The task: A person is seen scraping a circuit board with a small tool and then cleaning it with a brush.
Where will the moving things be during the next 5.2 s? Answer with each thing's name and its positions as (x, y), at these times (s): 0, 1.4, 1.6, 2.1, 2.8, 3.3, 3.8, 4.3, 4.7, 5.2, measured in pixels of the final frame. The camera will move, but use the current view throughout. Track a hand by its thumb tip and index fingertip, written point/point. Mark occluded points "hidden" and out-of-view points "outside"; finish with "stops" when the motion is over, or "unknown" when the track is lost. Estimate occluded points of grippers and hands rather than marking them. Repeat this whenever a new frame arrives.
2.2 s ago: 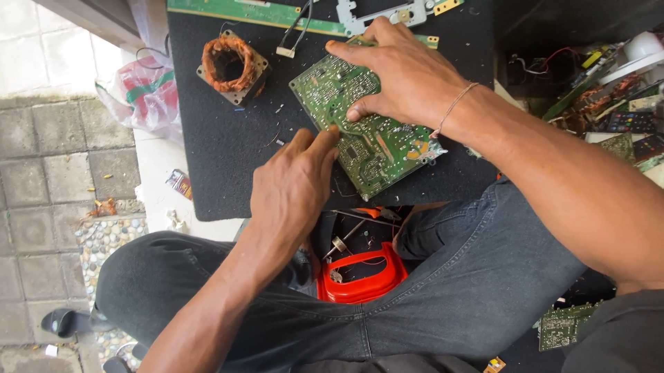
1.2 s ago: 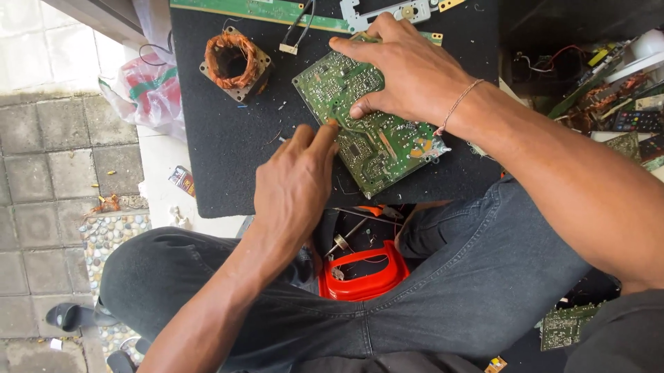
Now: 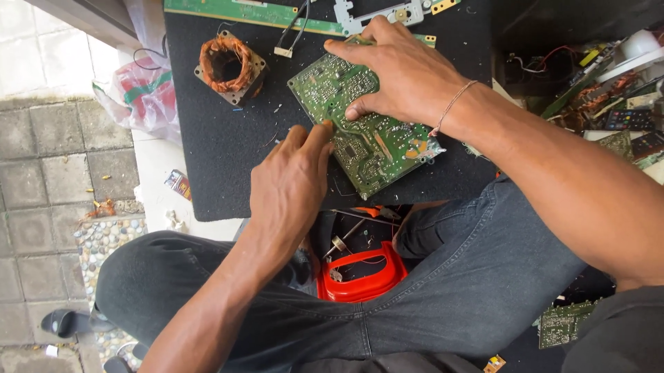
left hand: (330, 146)/(327, 129) (333, 151)/(328, 128) (334, 151)/(329, 129) (331, 151)/(326, 129) (322, 159)/(325, 129) (334, 151)/(328, 129) stops

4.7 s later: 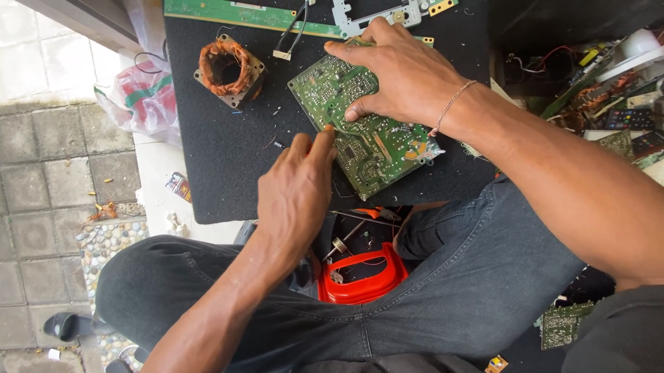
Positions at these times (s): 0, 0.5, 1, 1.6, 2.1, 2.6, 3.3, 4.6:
small orange-handled scraping tool: hidden hidden hidden (308, 141) (301, 136) (304, 138) (312, 143) (321, 162)
left hand: (334, 152)/(327, 133) (336, 152)/(330, 134) (330, 150)/(324, 130) (316, 141)/(313, 127) (310, 139)/(300, 125) (313, 139)/(302, 133) (318, 146)/(308, 146) (325, 174)/(315, 162)
right hand: (351, 120)/(328, 44) (351, 118)/(328, 42) (351, 119)/(330, 42) (349, 118)/(329, 41) (341, 127)/(333, 38) (354, 125)/(339, 38) (350, 101)/(340, 43) (388, 126)/(402, 88)

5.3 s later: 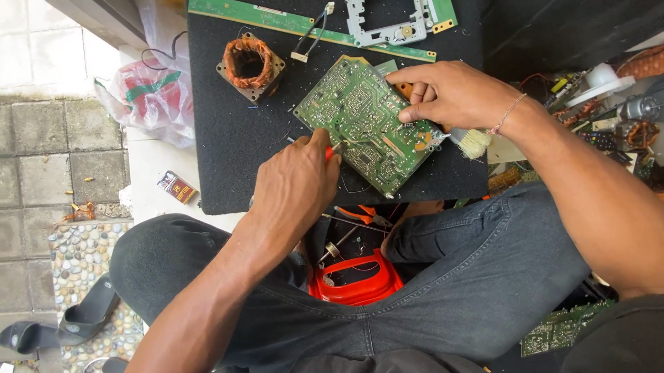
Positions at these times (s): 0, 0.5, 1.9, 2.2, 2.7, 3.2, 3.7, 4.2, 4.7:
small orange-handled scraping tool: (329, 153) hidden (326, 127) stops
left hand: (332, 155)/(320, 156) (341, 130)/(342, 114) (347, 131)/(345, 112) (343, 136)/(343, 111) (350, 133)/(342, 116) (348, 134)/(342, 117) (349, 133)/(340, 114) (349, 133)/(340, 118) (340, 137)/(339, 117)
right hand: (400, 118)/(386, 78) (368, 103)/(363, 55) (361, 112)/(367, 55) stops

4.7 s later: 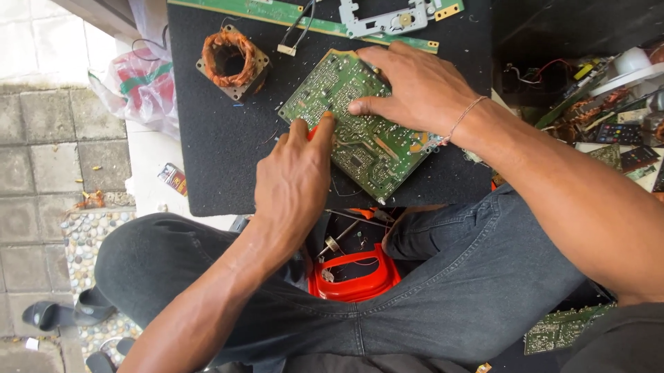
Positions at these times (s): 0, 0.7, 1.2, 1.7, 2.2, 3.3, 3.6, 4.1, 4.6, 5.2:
left hand: (325, 141)/(325, 119) (335, 140)/(326, 121) (336, 143)/(326, 123) (333, 141)/(326, 120) (336, 142)/(326, 126) (313, 153)/(325, 117) (313, 156)/(325, 117) (312, 157)/(325, 121) (318, 156)/(329, 125) (317, 154)/(327, 118)

